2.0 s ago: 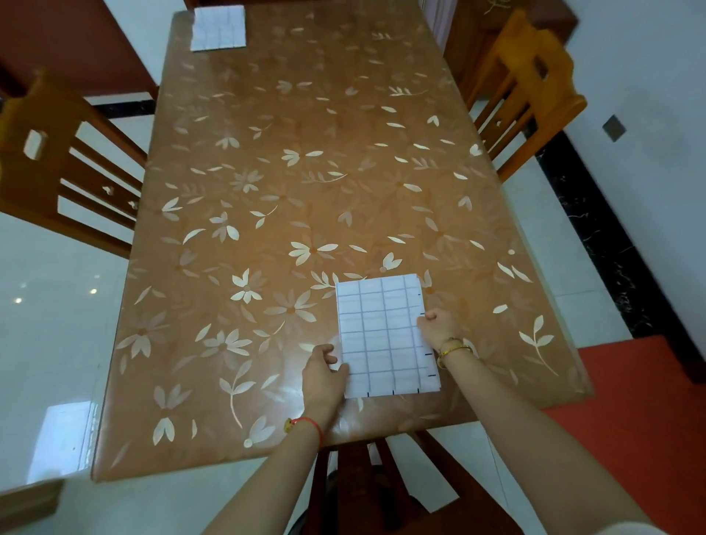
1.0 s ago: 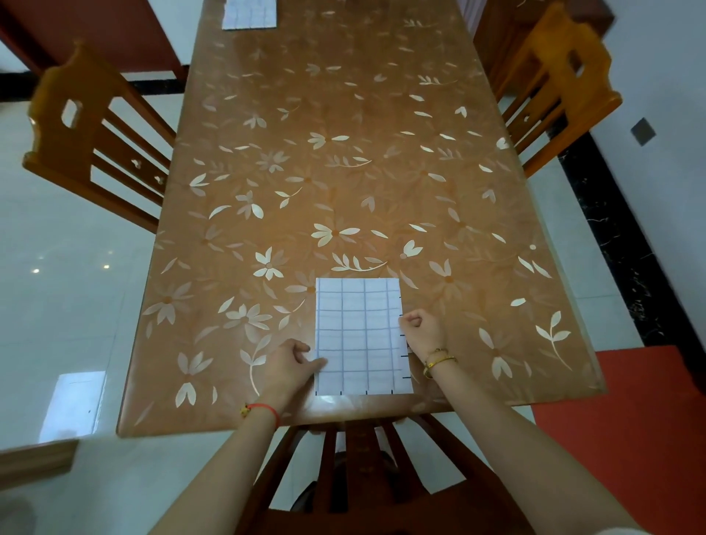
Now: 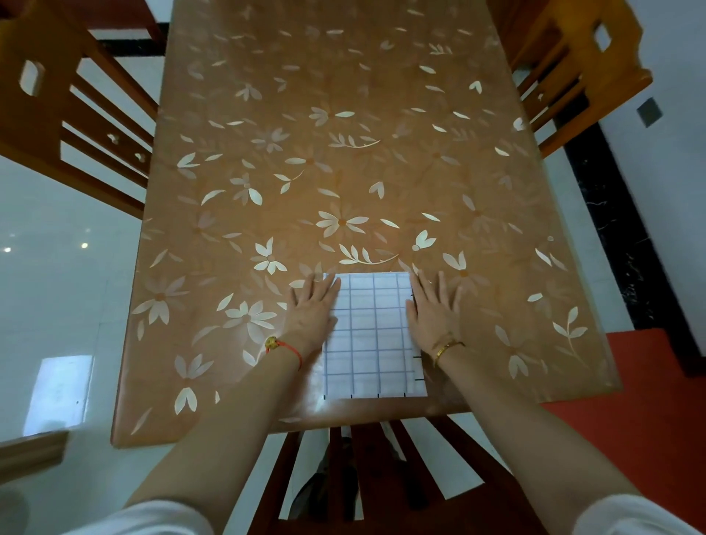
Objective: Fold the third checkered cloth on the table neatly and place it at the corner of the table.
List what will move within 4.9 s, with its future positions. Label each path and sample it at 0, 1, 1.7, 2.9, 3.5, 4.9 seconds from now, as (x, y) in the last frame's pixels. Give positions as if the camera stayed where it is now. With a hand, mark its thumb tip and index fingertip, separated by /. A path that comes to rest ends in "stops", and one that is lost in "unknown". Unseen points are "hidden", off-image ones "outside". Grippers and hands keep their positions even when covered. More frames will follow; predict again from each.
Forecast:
white checkered cloth: (372, 333) (369, 332) (369, 336) (371, 333) (368, 347) (356, 359)
left hand: (333, 313)/(335, 277) (324, 329)/(323, 293) (326, 372)/(323, 354) (330, 306)/(330, 303) (314, 331)/(323, 324) (315, 364)/(313, 323)
right hand: (410, 298)/(416, 271) (348, 311)/(339, 277) (372, 307)/(383, 282) (407, 320)/(415, 315) (412, 324)/(399, 322) (406, 356)/(398, 323)

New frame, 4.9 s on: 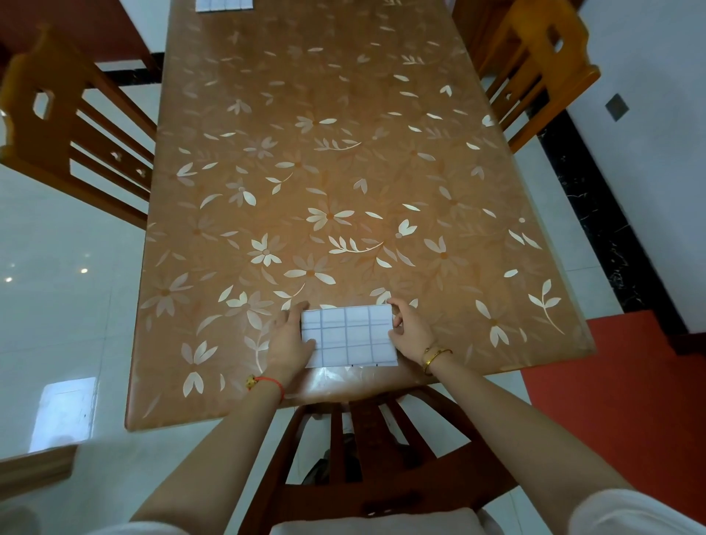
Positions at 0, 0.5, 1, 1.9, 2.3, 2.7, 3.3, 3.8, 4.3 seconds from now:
left hand: (311, 342)/(307, 306) (316, 346)/(308, 313) (312, 352)/(312, 319) (303, 357)/(311, 321) (308, 384)/(314, 377) (299, 375)/(310, 357) (303, 367)/(312, 361) (310, 346)/(300, 338) (318, 344)/(317, 338)
right hand: (395, 332)/(386, 302) (394, 317)/(391, 303) (332, 343)/(325, 314) (333, 338)/(327, 316) (335, 339)/(328, 316) (340, 376)/(325, 350) (414, 370)/(407, 364) (396, 347)/(388, 340) (398, 350)/(390, 339)

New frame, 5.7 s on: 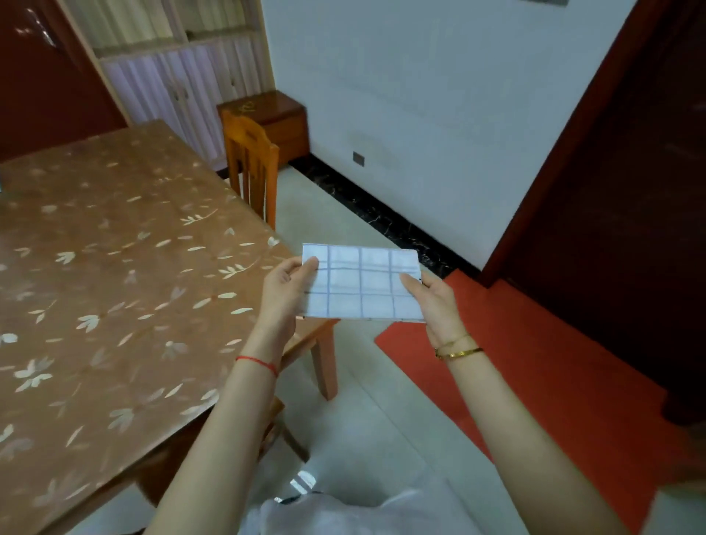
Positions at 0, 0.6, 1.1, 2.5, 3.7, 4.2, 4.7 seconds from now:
white checkered cloth: (362, 282) (470, 235) (458, 160) (374, 80) (272, 39) (242, 36) (193, 33)
left hand: (316, 261)/(320, 268) (431, 209)/(432, 215) (427, 141)/(428, 146) (353, 74)/(352, 79) (255, 37)/(255, 38) (226, 35)/(225, 39) (176, 32)/(174, 35)
right hand: (401, 279)/(395, 274) (512, 239)/(506, 234) (492, 159)/(484, 158) (391, 73)/(387, 78) (283, 33)/(282, 39) (252, 28)/(251, 34) (202, 26)/(200, 26)

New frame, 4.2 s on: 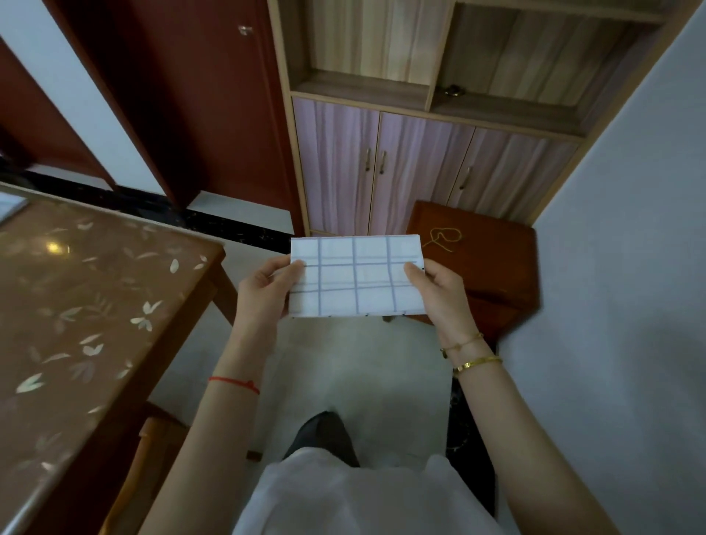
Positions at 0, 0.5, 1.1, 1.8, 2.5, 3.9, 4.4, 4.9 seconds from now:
white checkered cloth: (356, 276) (302, 177) (246, 121) (196, 75) (123, 73) outside outside outside
left hand: (299, 263)/(301, 261) (256, 167)/(257, 168) (206, 116)/(208, 117) (162, 76)/(163, 80) (94, 73)/(93, 75) outside outside outside
right hand: (407, 266)/(399, 273) (340, 165)/(332, 166) (276, 108)/(269, 109) (215, 59)/(212, 66) (135, 51)/(151, 73) outside outside outside

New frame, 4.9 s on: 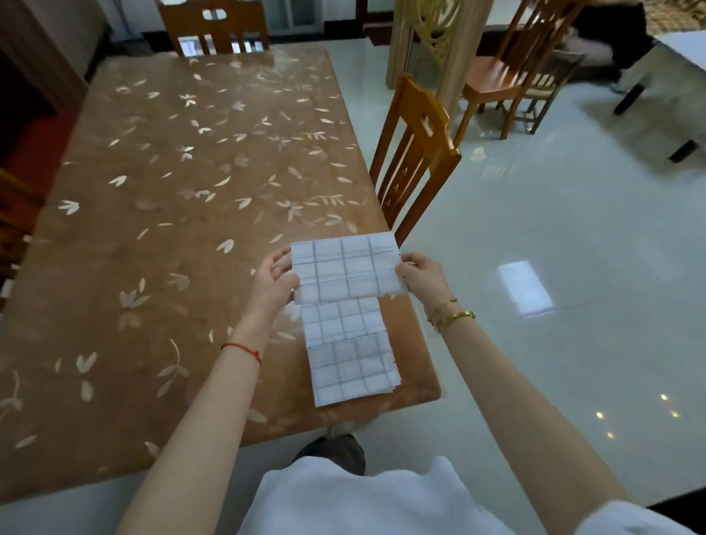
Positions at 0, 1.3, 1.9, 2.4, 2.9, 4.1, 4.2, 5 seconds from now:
white checkered cloth: (347, 268) (332, 270) stops
left hand: (297, 282)/(291, 251) (296, 288)/(295, 262) (298, 288)/(296, 264) (303, 326)/(299, 300) (297, 341)/(294, 318) (296, 307)/(290, 296) (294, 299)/(289, 287) (298, 289)/(294, 286)
right hand: (401, 269)/(391, 266) (369, 256)/(369, 253) (379, 253)/(370, 271) (384, 282)/(373, 288) (396, 298)/(384, 305) (407, 269)/(391, 272) (399, 257)/(383, 263) (387, 262)/(383, 274)

